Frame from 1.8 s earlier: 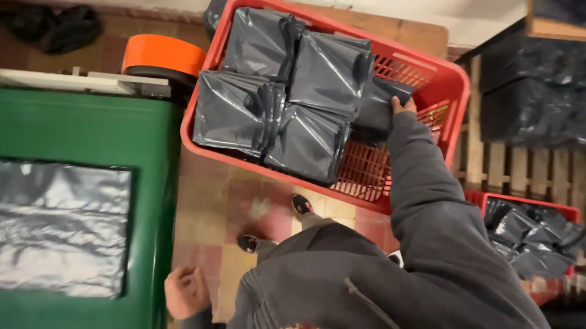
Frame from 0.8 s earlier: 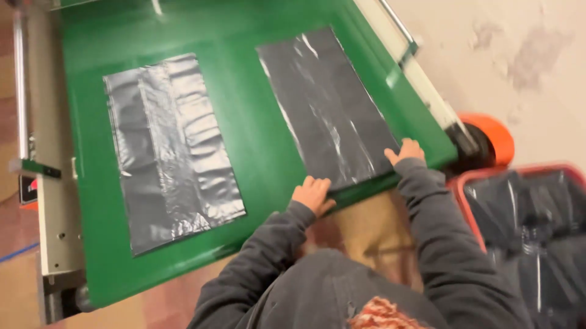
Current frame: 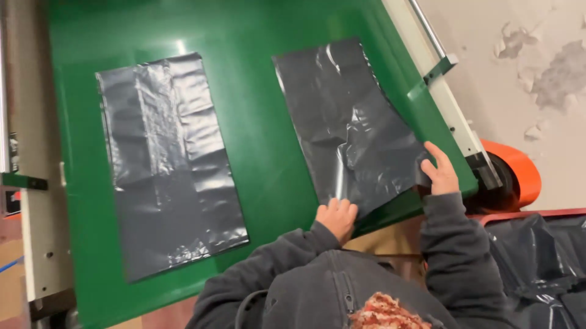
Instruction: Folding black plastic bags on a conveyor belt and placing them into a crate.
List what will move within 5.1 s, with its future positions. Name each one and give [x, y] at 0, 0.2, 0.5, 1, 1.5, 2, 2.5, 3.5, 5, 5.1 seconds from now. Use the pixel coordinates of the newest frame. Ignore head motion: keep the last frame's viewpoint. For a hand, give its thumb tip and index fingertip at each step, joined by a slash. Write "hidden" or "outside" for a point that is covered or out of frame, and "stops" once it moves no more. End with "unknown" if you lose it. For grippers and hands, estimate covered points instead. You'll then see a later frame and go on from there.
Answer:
black plastic bag: [346, 128] [352, 135] [351, 138] [341, 143] [345, 154] [357, 154] [367, 161] [370, 154] stops
black plastic bag: [170, 164] [170, 164] [170, 164] [170, 164] [170, 164] [170, 164] [170, 164] [169, 164] [223, 155] [218, 162]
left hand: [357, 226]/[350, 215] [339, 229]/[339, 219] [302, 118]/[301, 117] [291, 108]/[279, 100] [268, 154]/[302, 151] [325, 198]/[322, 197] [345, 150]/[338, 155] [222, 249]/[210, 241] [148, 140]/[166, 144] [138, 153]/[172, 153]
right hand: [426, 166]/[432, 150] [451, 174]/[437, 171] [413, 104]/[394, 97] [349, 97]/[352, 81] [395, 152]/[392, 148] [350, 197]/[341, 176] [385, 172]/[378, 169] [232, 238]/[214, 216] [215, 112]/[212, 107] [214, 130]/[210, 128]

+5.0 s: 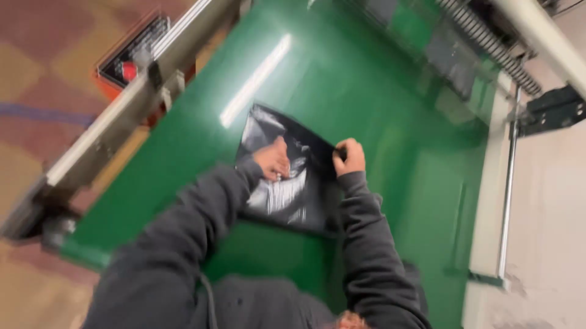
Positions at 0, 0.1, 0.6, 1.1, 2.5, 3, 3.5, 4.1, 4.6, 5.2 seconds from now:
black plastic bag: [402, 286] [402, 286] [402, 286] [402, 286] [397, 291] outside outside outside outside hidden
black plastic bag: [291, 174] [286, 178] [286, 187] [288, 206] [395, 282] outside outside outside outside hidden
black plastic bag: hidden hidden hidden hidden hidden hidden hidden outside [425, 302] [427, 307]
left hand: [280, 129]/[279, 137] [254, 123]/[273, 146] [243, 219]/[233, 181] [266, 250]/[268, 245] [398, 274]/[392, 256] outside outside outside outside outside
right hand: [336, 151]/[340, 147] [337, 174]/[339, 172] [324, 219]/[324, 215] [274, 249]/[274, 227] [407, 293]/[428, 302] outside outside outside outside outside

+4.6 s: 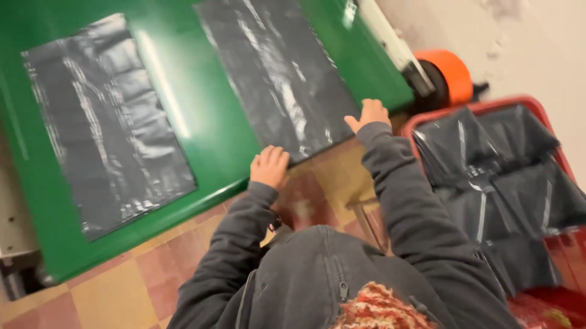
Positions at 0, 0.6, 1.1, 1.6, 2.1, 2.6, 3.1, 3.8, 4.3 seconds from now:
black plastic bag: [277, 73] [273, 75] [275, 78] [273, 70] [273, 84] [278, 89] [277, 97] [301, 112] [304, 109]
left hand: [285, 170]/[284, 154] [271, 168]/[268, 164] [219, 54]/[215, 55] [236, 48]/[222, 45] [207, 90]/[242, 82] [257, 97]/[245, 77] [252, 136]/[245, 114] [277, 106]/[275, 108] [198, 157]/[175, 144]
right hand: [346, 118]/[360, 101] [358, 101]/[359, 85] [326, 18]/[310, 35] [284, 35]/[287, 23] [311, 67]/[302, 62] [287, 98]/[283, 78] [288, 102]/[292, 70] [320, 113]/[312, 111] [261, 119]/[253, 114]

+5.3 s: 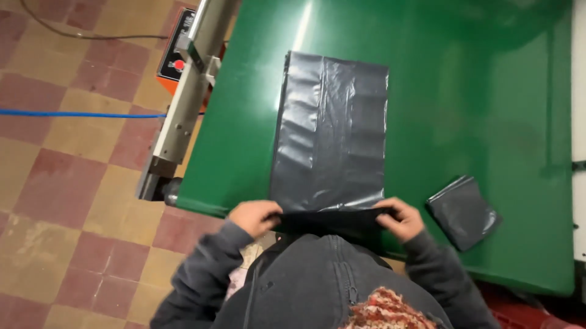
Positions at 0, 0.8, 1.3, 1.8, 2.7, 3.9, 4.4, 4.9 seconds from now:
black plastic bag: [463, 213] [463, 213] [463, 213] [463, 213] [463, 213] outside outside hidden
black plastic bag: [331, 142] [337, 122] [327, 136] [340, 149] [446, 189] outside outside hidden
left hand: [276, 222]/[279, 211] [310, 65]/[299, 48] [264, 102]/[290, 108] [309, 190]/[309, 183] [453, 181]/[448, 171] outside [501, 248]/[512, 245] [483, 251]/[498, 238]
right hand: [380, 218]/[377, 208] [366, 83]/[373, 70] [369, 149]/[367, 143] [325, 187]/[320, 168] [470, 202]/[484, 196] outside outside outside

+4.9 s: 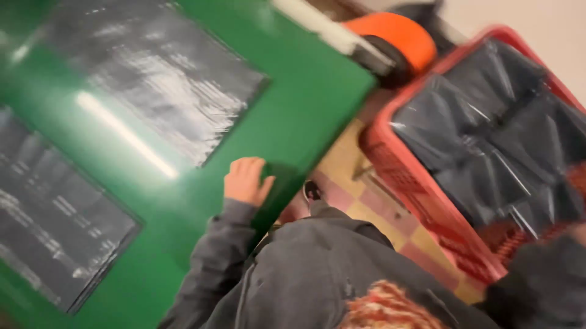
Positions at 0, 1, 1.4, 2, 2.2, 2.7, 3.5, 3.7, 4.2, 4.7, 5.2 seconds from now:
black plastic bag: [156, 73] [187, 126] [199, 119] [201, 104] [191, 107] [206, 133] [247, 131] [257, 118] [249, 115] [250, 107] [250, 107]
black plastic bag: [50, 215] [50, 215] [50, 215] [50, 215] [50, 215] [50, 215] [50, 215] [50, 215] [50, 215] [76, 252] [119, 244]
left hand: [271, 179]/[262, 162] [223, 223]/[218, 218] [131, 139]/[129, 136] [152, 103]/[136, 95] [162, 112]/[180, 105] [140, 167]/[155, 151] [225, 133]/[236, 145] [217, 120]/[223, 126] [184, 196]/[156, 191] [164, 293]/[144, 294] outside
right hand: [540, 184]/[539, 179] [301, 114]/[294, 101] [239, 41]/[225, 59] [193, 52]/[187, 33] [180, 48]/[175, 39] [248, 127]/[237, 125] [275, 160]/[269, 162] [280, 121]/[276, 123] [256, 121]/[257, 107] [143, 275]/[130, 264] [197, 252]/[191, 246]

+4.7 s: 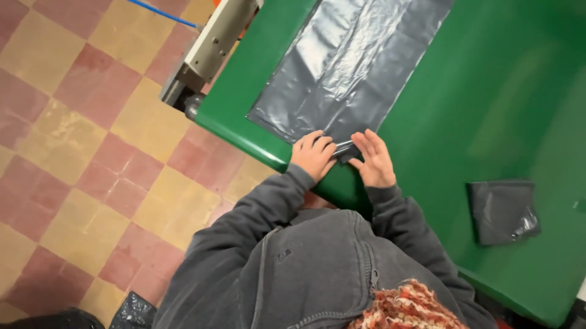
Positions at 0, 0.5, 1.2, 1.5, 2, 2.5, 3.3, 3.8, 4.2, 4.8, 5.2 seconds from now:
black plastic bag: [504, 212] [504, 212] [504, 212] [504, 212] [504, 212] [504, 212] [504, 212] [497, 206] [516, 222] outside outside
black plastic bag: [353, 64] [366, 107] [371, 108] [372, 99] [359, 118] [374, 146] [462, 189] [476, 197] [487, 206] outside outside
left hand: [333, 162]/[334, 146] [286, 169]/[289, 158] [366, 32]/[364, 25] [382, 48]/[381, 56] [321, 79]/[320, 68] [364, 143]/[363, 149] [485, 173]/[492, 163] [508, 192]/[504, 176] [523, 207]/[531, 195] [538, 301]/[578, 305] [466, 226]/[484, 218]
right hand: [379, 159]/[369, 132] [378, 191]/[383, 184] [428, 65]/[441, 50] [425, 66]/[432, 56] [398, 151]/[397, 141] [357, 176]/[359, 164] [495, 206]/[518, 212] [523, 218]/[547, 225] [539, 231]/[583, 236] outside outside

